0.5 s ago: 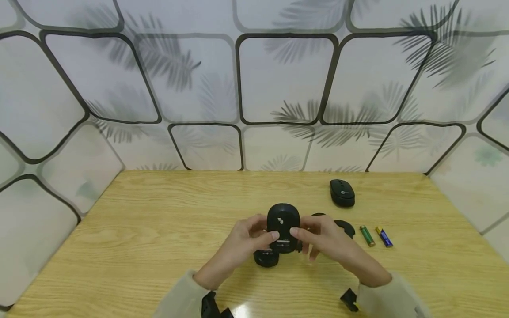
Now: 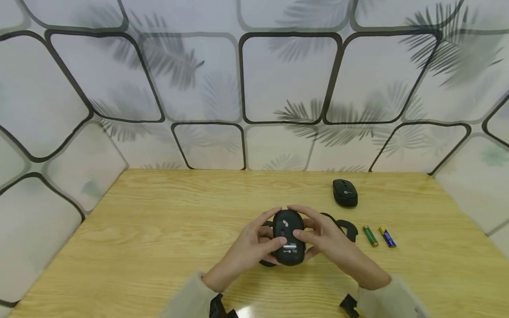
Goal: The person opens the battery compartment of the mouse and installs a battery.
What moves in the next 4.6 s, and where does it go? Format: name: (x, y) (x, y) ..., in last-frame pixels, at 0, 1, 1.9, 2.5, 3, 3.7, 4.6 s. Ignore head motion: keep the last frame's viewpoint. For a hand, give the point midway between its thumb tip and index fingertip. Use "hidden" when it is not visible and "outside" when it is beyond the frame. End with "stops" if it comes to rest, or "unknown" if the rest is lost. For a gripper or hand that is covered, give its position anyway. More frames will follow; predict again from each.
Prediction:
black battery cover: (291, 216) (292, 216) (291, 219) (297, 192) (308, 177) (308, 177) (301, 187)
right hand: (290, 217) (290, 218) (288, 222) (297, 205) (311, 179) (313, 175) (305, 183)

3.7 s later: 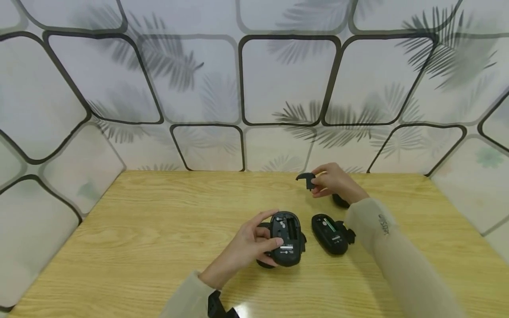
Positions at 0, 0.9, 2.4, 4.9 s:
black battery cover: (307, 178) (300, 188) (294, 192) (294, 192)
right hand: (312, 177) (304, 185) (343, 191) unknown

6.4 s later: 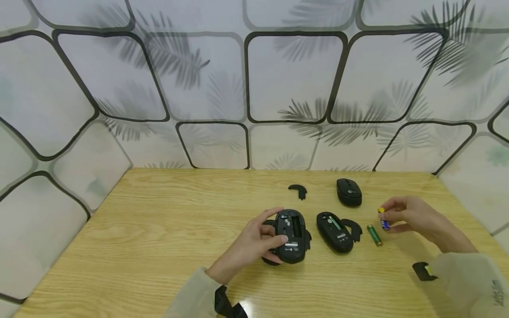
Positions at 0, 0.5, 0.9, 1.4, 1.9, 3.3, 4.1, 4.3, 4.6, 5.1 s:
blue and yellow battery: (383, 219) (369, 211) (354, 207) (338, 205) (326, 206) (301, 214) (295, 223) (293, 221) (293, 223) (295, 226)
right hand: (378, 214) (363, 205) (350, 202) (333, 199) (321, 199) (300, 204) (298, 206) (294, 210) (288, 215) (289, 217)

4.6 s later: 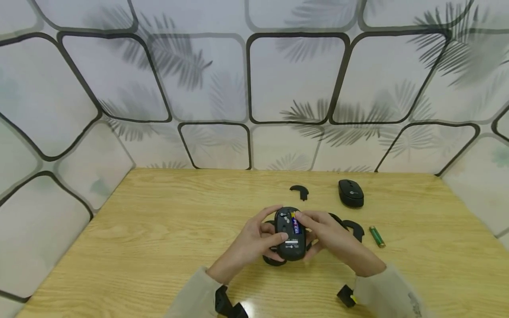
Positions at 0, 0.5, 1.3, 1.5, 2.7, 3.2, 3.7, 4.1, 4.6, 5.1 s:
black wireless mouse: (290, 233) (291, 235) (291, 236) (291, 237) (283, 202) (278, 189) (275, 186) (273, 187) (272, 193) (272, 193)
blue and yellow battery: (295, 223) (296, 227) (297, 228) (297, 228) (290, 194) (284, 182) (279, 180) (277, 182) (276, 188) (276, 188)
left hand: (286, 220) (286, 222) (287, 223) (287, 224) (278, 191) (271, 180) (266, 181) (265, 184) (264, 190) (263, 189)
right hand: (290, 216) (291, 218) (291, 222) (291, 224) (289, 189) (285, 179) (283, 180) (281, 182) (280, 190) (281, 190)

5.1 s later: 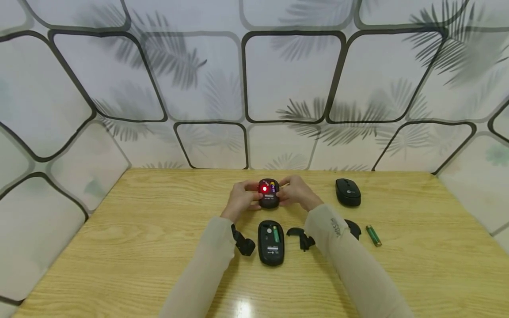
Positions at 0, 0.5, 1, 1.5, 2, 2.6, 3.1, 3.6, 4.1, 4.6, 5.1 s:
black wireless mouse: (348, 193) (348, 193) (348, 193) (348, 193) (348, 193) (348, 193) (350, 192) (349, 190) (336, 177) (320, 184) (310, 195)
left hand: (260, 189) (258, 184) (275, 175) (309, 174) (325, 179) (336, 183) (343, 183) (340, 181) (326, 170) (310, 177) (299, 188)
right hand: (278, 190) (284, 183) (301, 175) (329, 170) (355, 174) (358, 183) (355, 184) (352, 183) (341, 171) (328, 178) (318, 188)

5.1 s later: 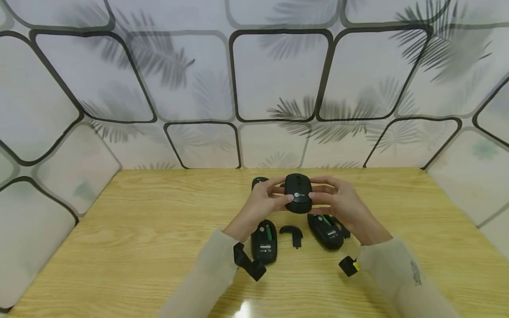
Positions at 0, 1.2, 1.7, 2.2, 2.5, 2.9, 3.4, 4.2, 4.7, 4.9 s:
black wireless mouse: (298, 193) (286, 230) (287, 229) (287, 226) (288, 228) (288, 225) (288, 232) (287, 241) (289, 246) (290, 245)
left hand: (291, 186) (277, 223) (277, 222) (279, 221) (278, 224) (280, 226) (282, 233) (283, 229) (286, 235) (285, 236)
right hand: (309, 186) (297, 219) (297, 219) (295, 217) (296, 218) (293, 226) (293, 235) (288, 223) stops

